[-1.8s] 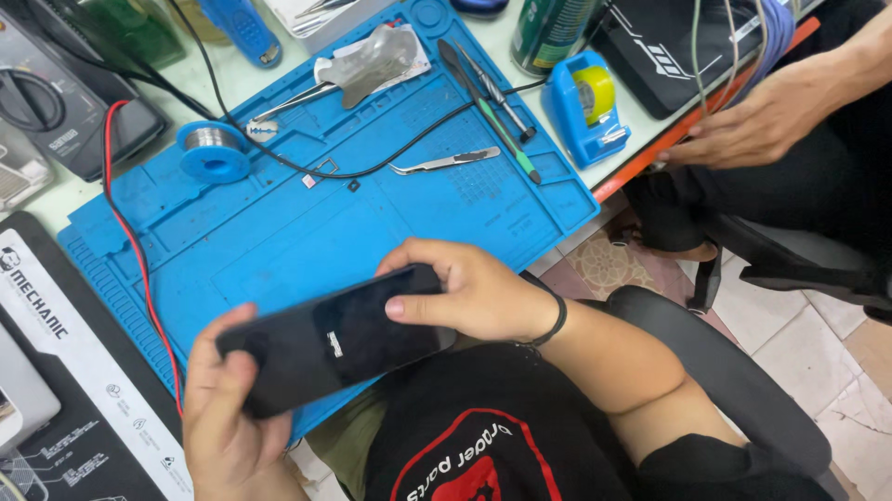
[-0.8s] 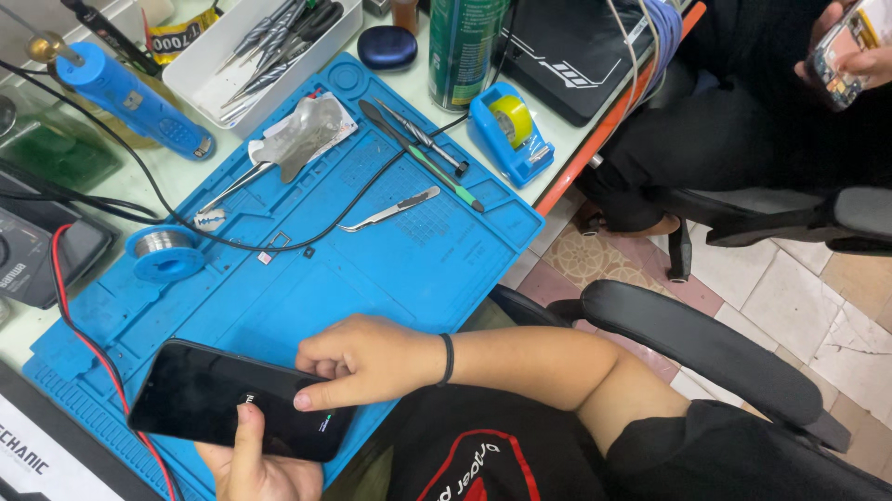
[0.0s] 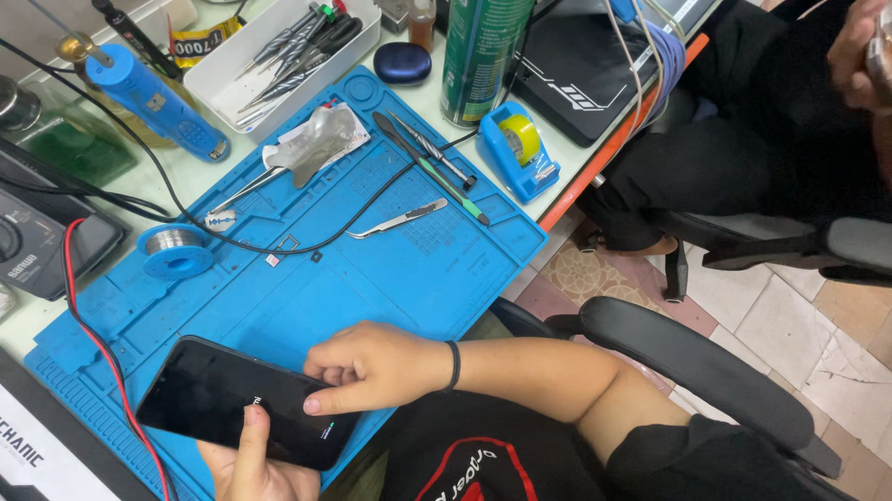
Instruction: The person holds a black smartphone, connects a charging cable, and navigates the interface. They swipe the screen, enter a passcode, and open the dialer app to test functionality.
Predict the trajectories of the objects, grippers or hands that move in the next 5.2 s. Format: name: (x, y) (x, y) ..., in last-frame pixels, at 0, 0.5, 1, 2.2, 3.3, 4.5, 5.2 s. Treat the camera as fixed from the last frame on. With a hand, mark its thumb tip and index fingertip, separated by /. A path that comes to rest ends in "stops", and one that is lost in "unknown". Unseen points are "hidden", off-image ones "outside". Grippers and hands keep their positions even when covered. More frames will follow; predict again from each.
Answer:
black smartphone: (248, 402) (275, 381) (287, 359) (286, 361) (285, 369) (248, 388) (251, 392)
left hand: (254, 409)/(214, 376) (278, 371)/(229, 337) (294, 353)/(257, 323) (291, 356)/(260, 330) (287, 364)/(254, 335) (266, 375)/(214, 337) (264, 394)/(212, 354)
right hand: (313, 413)/(318, 393) (326, 392)/(338, 370) (339, 371)/(349, 354) (335, 367)/(341, 351) (334, 371)/(341, 355) (313, 398)/(319, 380) (321, 401)/(329, 386)

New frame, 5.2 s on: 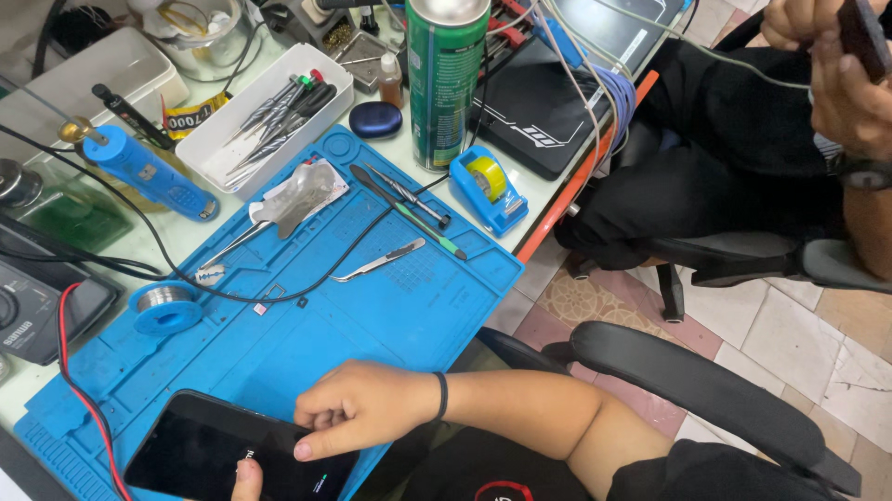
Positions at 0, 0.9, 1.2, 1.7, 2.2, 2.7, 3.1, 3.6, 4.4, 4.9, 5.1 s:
black smartphone: (240, 452) (260, 448) (275, 435) (282, 441) (269, 449) (241, 452) (242, 451) (245, 450) (249, 447) (257, 429) (255, 431)
left hand: (255, 453)/(201, 414) (269, 459)/(223, 430) (288, 434)/(245, 411) (305, 445)/(242, 413) (299, 459)/(233, 438) (246, 453)/(216, 400) (246, 447)/(214, 406) (247, 446)/(208, 395) (246, 441)/(215, 397) (255, 424)/(227, 378) (253, 425)/(213, 376)
right hand: (310, 456)/(320, 439) (321, 449)/(324, 427) (354, 423)/(347, 403) (352, 418)/(342, 404) (338, 449)/(329, 423) (307, 462)/(310, 444) (307, 461)/(311, 443) (306, 458)/(310, 440) (307, 446)/(297, 428) outside (349, 242)/(298, 175)

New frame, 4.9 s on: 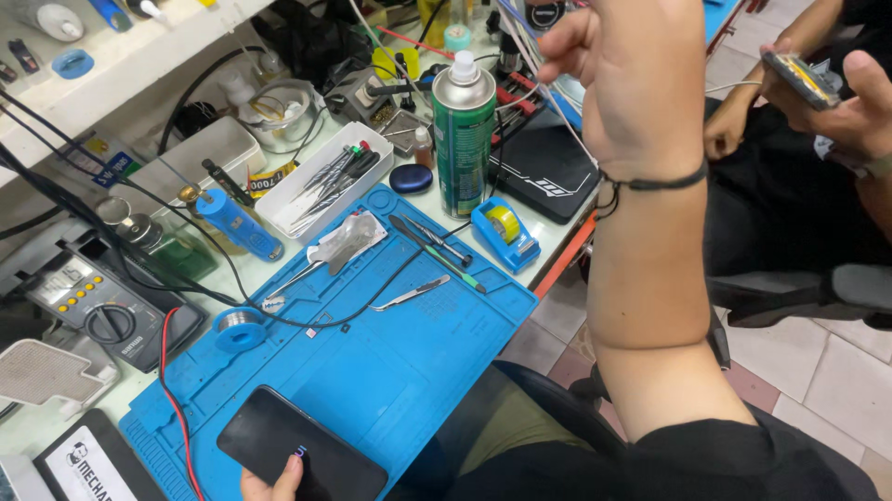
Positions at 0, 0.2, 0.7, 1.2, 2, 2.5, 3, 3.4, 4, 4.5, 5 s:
black smartphone: (301, 449) (299, 450) (294, 456) (294, 469) (325, 442) (323, 440) (323, 438) (311, 451) (307, 455) (312, 451) (312, 460)
left hand: (299, 444)/(279, 400) (298, 444)/(267, 397) (310, 448)/(272, 402) (304, 472)/(273, 437) (336, 442)/(295, 420) (337, 442)/(296, 420) (335, 439)/(296, 417) (324, 445)/(291, 413) (322, 445)/(284, 407) (326, 446)/(294, 414) (324, 468)/(281, 444)
right hand: (555, 20)/outside (386, 271)/(350, 222) (337, 471)/(313, 433) (338, 479)/(315, 445) (362, 451)/(338, 417) (359, 454)/(331, 419) (356, 455)/(331, 423) (351, 468)/(331, 438) (349, 472)/(334, 437) (352, 466)/(332, 437) (349, 473)/(337, 439)

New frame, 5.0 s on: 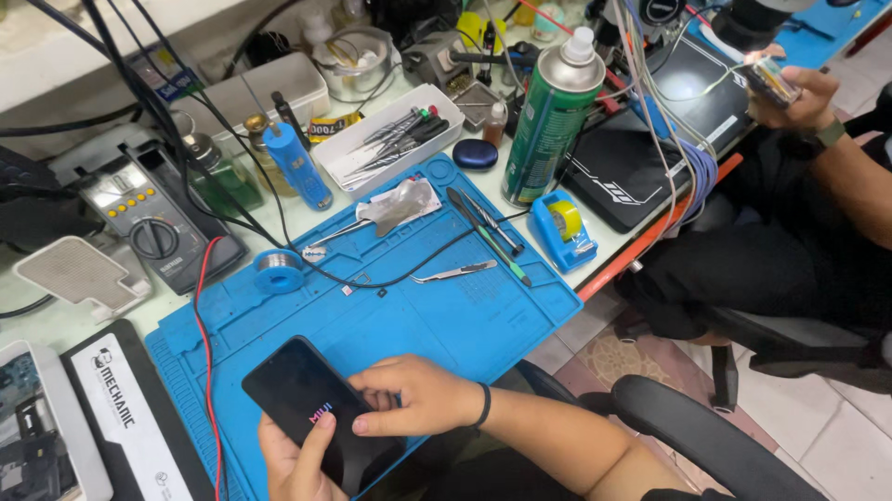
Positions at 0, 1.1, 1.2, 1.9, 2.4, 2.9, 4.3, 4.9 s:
black smartphone: (322, 413) (349, 377) (351, 381) (326, 377) (343, 380) (392, 459) (329, 471) (337, 477)
left hand: (329, 423)/(291, 391) (349, 400)/(306, 355) (352, 396)/(312, 353) (311, 411)/(283, 370) (383, 433)/(297, 378) outside/(353, 465) (296, 488)/(301, 418) (313, 494)/(316, 406)
right hand: (360, 435)/(351, 399) (401, 382)/(380, 339) (403, 376)/(384, 338) (386, 391)/(366, 349) (389, 381)/(364, 352) (413, 412)/(384, 377) outside/(385, 476) outside/(361, 482)

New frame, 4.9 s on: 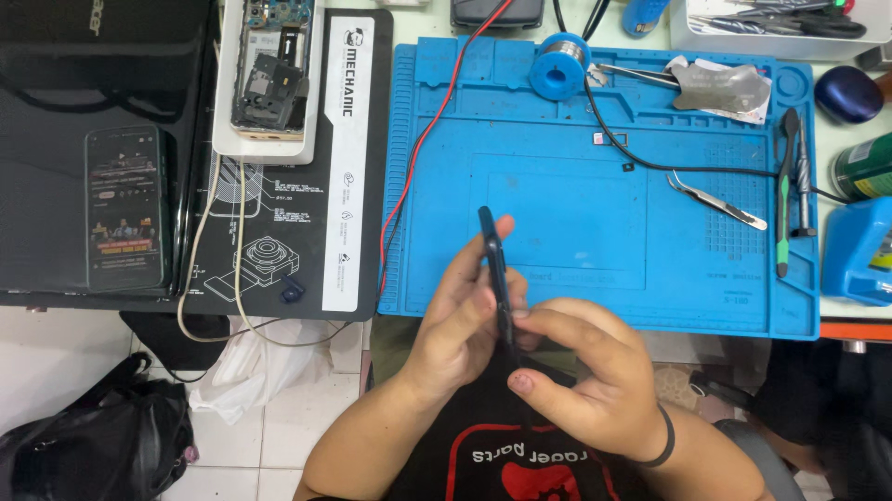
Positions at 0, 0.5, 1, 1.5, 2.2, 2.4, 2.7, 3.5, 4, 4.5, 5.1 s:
black smartphone: (499, 295) (437, 274) (507, 245) (473, 227) (458, 211) (463, 211) (461, 207) (451, 207) (458, 213) (453, 215) (487, 231)
SIM tray with card: (609, 139) (609, 139) (609, 139) (609, 139) (599, 139) (602, 140) (583, 170) (522, 268) (517, 274) (517, 290) (547, 320)
left hand: (483, 293)/(504, 226) (400, 254)/(401, 223) (392, 251)/(447, 203) (474, 254)/(471, 220) (462, 235)/(458, 203) (469, 237)/(465, 203) (466, 237)/(460, 200) (458, 231)/(451, 191) (468, 240)/(458, 202) (460, 238)/(455, 196) (497, 262)/(485, 224)
right hand: (512, 372)/(522, 317) (623, 166)/(621, 150) (576, 249)/(592, 196) (600, 163)/(595, 152) (600, 153)/(598, 144) (601, 141)/(606, 135) (602, 157)/(607, 143) (518, 271)/(522, 264) (512, 286)/(516, 269) (537, 288)/(513, 272) (565, 317)/(540, 300)

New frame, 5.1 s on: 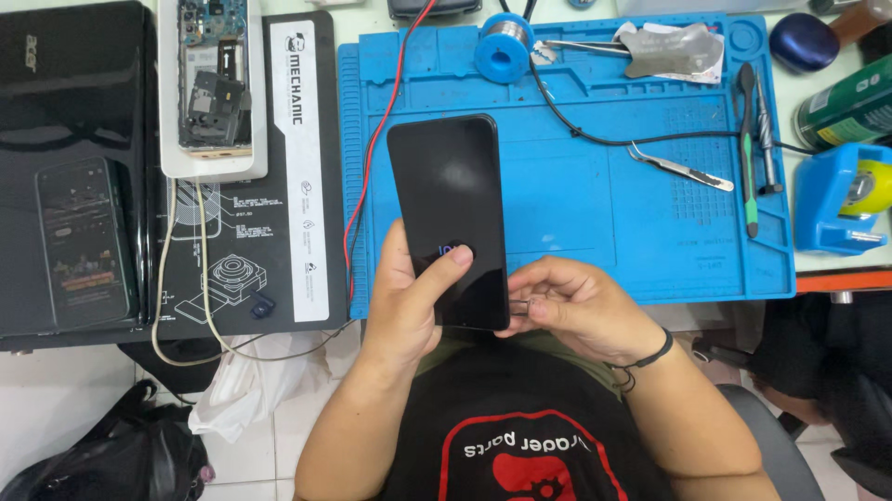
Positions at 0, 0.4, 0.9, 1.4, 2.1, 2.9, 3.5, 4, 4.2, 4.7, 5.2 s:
black smartphone: (450, 224) (444, 221) (452, 226) (448, 229) (549, 307) (471, 182) (476, 197) (432, 188) (433, 191) (441, 197) (445, 199)
left hand: (463, 254)/(448, 217) (462, 253)/(441, 214) (471, 265)/(447, 218) (465, 266)/(444, 224) (529, 359)/(528, 356) (493, 216)/(486, 174) (507, 235)/(496, 186) (460, 213)/(453, 172) (465, 219)/(455, 177) (474, 227)/(466, 184) (476, 226)/(469, 185)
right hand: (539, 301)/(514, 287) (536, 308)/(528, 294) (546, 311)/(532, 299) (523, 312)/(516, 301) (601, 261)/(601, 214) (763, 279)/(760, 275) (749, 339)/(739, 331) outside outside outside outside

